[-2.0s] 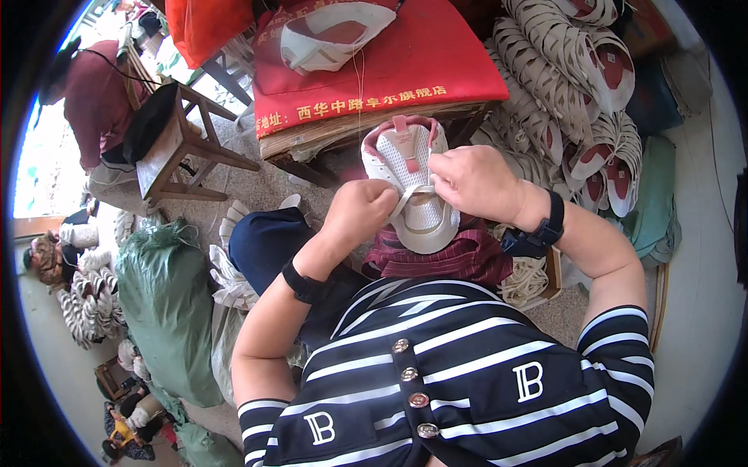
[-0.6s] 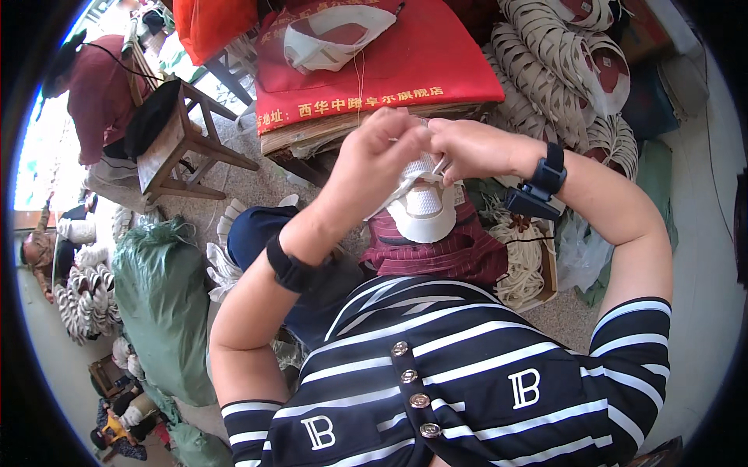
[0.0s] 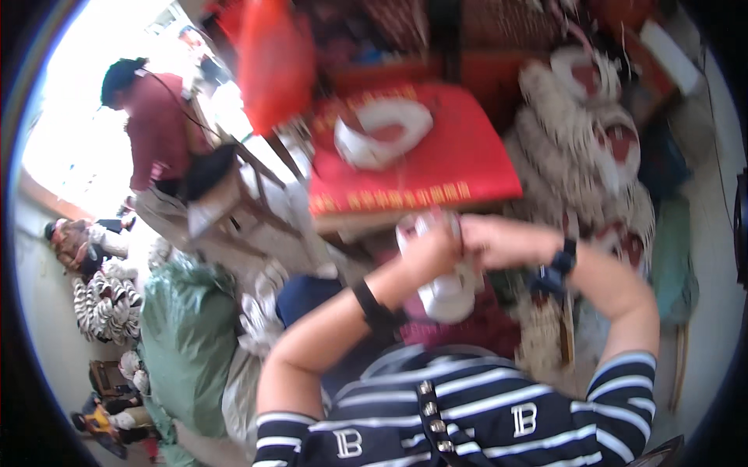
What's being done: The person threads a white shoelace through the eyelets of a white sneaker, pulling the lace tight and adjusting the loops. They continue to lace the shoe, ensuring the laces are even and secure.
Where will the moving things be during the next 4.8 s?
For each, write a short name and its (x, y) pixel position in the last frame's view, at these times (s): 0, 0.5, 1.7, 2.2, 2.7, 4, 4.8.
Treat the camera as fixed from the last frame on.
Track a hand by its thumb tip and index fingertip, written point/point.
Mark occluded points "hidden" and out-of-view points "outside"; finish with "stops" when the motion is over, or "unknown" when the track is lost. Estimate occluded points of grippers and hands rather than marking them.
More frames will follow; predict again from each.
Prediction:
white shoelace: (450, 271) (467, 270) (463, 268) (461, 268) (462, 272) (461, 275) (441, 261)
left hand: (457, 258)/(458, 252) (465, 257)/(463, 254) (454, 259)/(457, 253) (452, 261)/(462, 250) (456, 264)/(458, 257) (457, 264)/(459, 254) (425, 196)/(430, 202)
right hand: (479, 268)/(457, 256) (476, 266)/(473, 242) (475, 267)/(463, 244) (475, 266)/(466, 244) (473, 270)/(479, 260) (470, 269)/(473, 255) (470, 257)/(466, 248)

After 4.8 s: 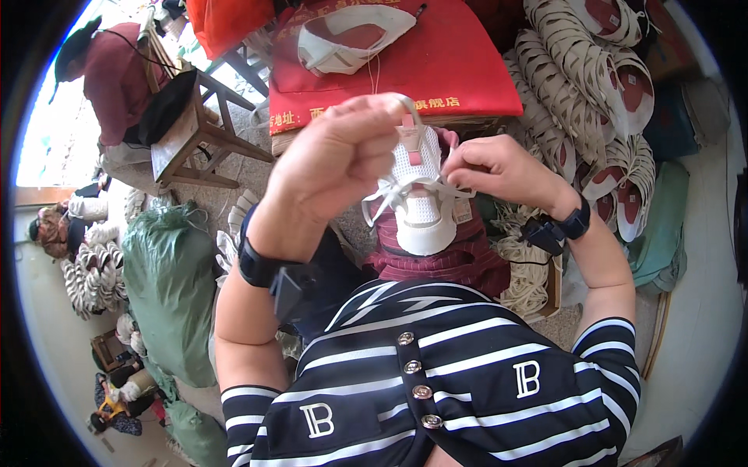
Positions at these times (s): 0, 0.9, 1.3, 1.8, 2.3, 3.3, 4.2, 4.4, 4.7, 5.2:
white shoelace: (416, 187) (381, 203) (432, 193) (417, 183) (421, 188) (424, 188) (417, 191) (412, 191) stops
left hand: (392, 103)/(399, 111) (376, 111)/(380, 114) (413, 155)/(411, 147) (185, 166)/(186, 162) (392, 218)/(389, 204) (399, 184)/(387, 188) (374, 185)/(372, 180) (346, 180)/(342, 177) (311, 172)/(309, 166) (323, 179)/(330, 208)
right hand: (454, 182)/(449, 171) (394, 182)/(386, 164) (402, 185)/(394, 182) (591, 90)/(583, 82) (457, 161)/(450, 146) (479, 146)/(474, 144) (430, 179)/(426, 177) (440, 202)/(440, 197) (444, 173)/(440, 163) (430, 182)/(432, 168)

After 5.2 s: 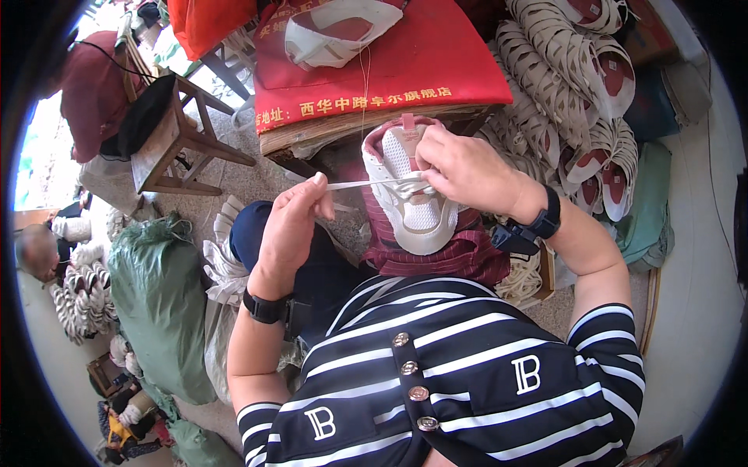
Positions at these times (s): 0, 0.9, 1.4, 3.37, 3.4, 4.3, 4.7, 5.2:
white shoelace: (404, 182) (412, 182) (413, 181) (416, 176) (417, 176) (435, 176) stops
left hand: (318, 176)/(327, 205) (164, 214)/(164, 202) (230, 169)/(234, 150) (383, 178)/(380, 168) (385, 177)/(381, 169) (423, 169)/(422, 161) (430, 172)/(431, 166) (429, 164)/(428, 163)
right hand: (427, 173)/(429, 159) (520, 148)/(516, 150) (536, 145)/(531, 141) (458, 173)/(454, 155) (458, 174)/(454, 155) (449, 180)/(457, 177) (447, 177)/(458, 180) (454, 176)/(456, 178)

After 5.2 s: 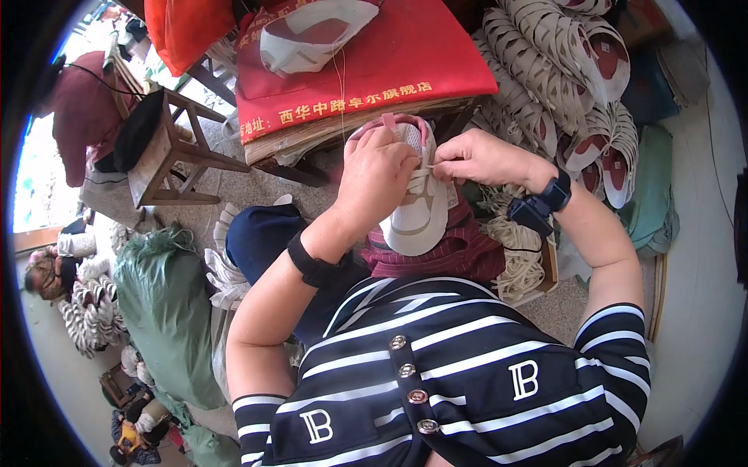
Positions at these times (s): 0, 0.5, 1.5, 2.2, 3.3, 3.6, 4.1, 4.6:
white shoelace: (421, 174) (417, 175) (421, 174) (399, 181) (397, 181) (377, 189) (391, 183) (384, 184)
left hand: (412, 162)/(412, 161) (411, 160)/(411, 155) (416, 166)/(419, 156) (375, 156)/(368, 137) (379, 173)/(378, 171) (370, 170)/(368, 159) (352, 168)/(356, 159) (355, 171)/(352, 164)
right hand: (440, 172)/(443, 174) (440, 168)/(433, 146) (437, 173)/(439, 154) (405, 139)/(398, 139) (407, 155)/(400, 138) (383, 167)/(375, 147) (383, 134)/(371, 125) (387, 157)/(381, 149)

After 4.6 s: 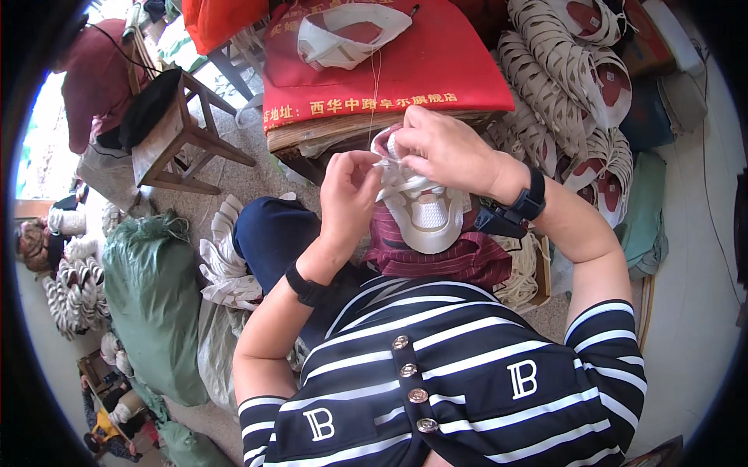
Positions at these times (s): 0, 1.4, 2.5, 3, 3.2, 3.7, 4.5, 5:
white shoelace: (407, 183) (446, 175) (428, 182) (429, 181) (428, 180) (417, 183) (415, 183) (421, 180)
left hand: (379, 168)/(376, 162) (413, 171)/(409, 168) (413, 166)/(407, 162) (405, 168)/(402, 157) (386, 196)/(380, 187) (382, 204)/(374, 191) (371, 202)/(365, 194) (353, 199)/(348, 195)
right hand: (412, 158)/(408, 150) (387, 113)/(385, 108) (443, 160)/(447, 150) (458, 158)/(461, 152) (472, 147)/(477, 141) (438, 170)/(446, 160) (443, 166)/(450, 156) (483, 158)/(493, 160)

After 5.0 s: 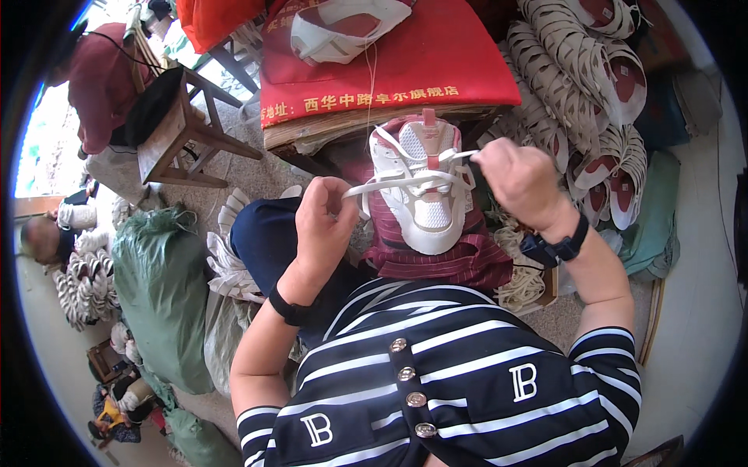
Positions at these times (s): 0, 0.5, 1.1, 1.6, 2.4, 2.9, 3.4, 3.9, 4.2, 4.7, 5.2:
white shoelace: (418, 179) (431, 171) (417, 174) (412, 173) (413, 173) (411, 174) (430, 169) (416, 175) stops
left hand: (350, 198)/(344, 194) (393, 181)/(384, 173) (351, 154)/(351, 145) (226, 175)/(230, 163) (211, 183)/(218, 202) (197, 194)/(201, 199) (209, 206)/(209, 204) (197, 187)/(200, 172) (316, 152)/(314, 136) (380, 177)/(386, 186) (384, 171)/(375, 175)
right hand: (484, 156)/(495, 158) (661, 116)/(664, 125) (443, 166)/(445, 155) (443, 169)/(447, 163) (445, 156)/(447, 155) (458, 151)/(455, 150) (523, 140)/(521, 148) (543, 142)/(538, 133) (458, 150)/(456, 153) (447, 160)/(449, 155) (455, 157)/(445, 144)

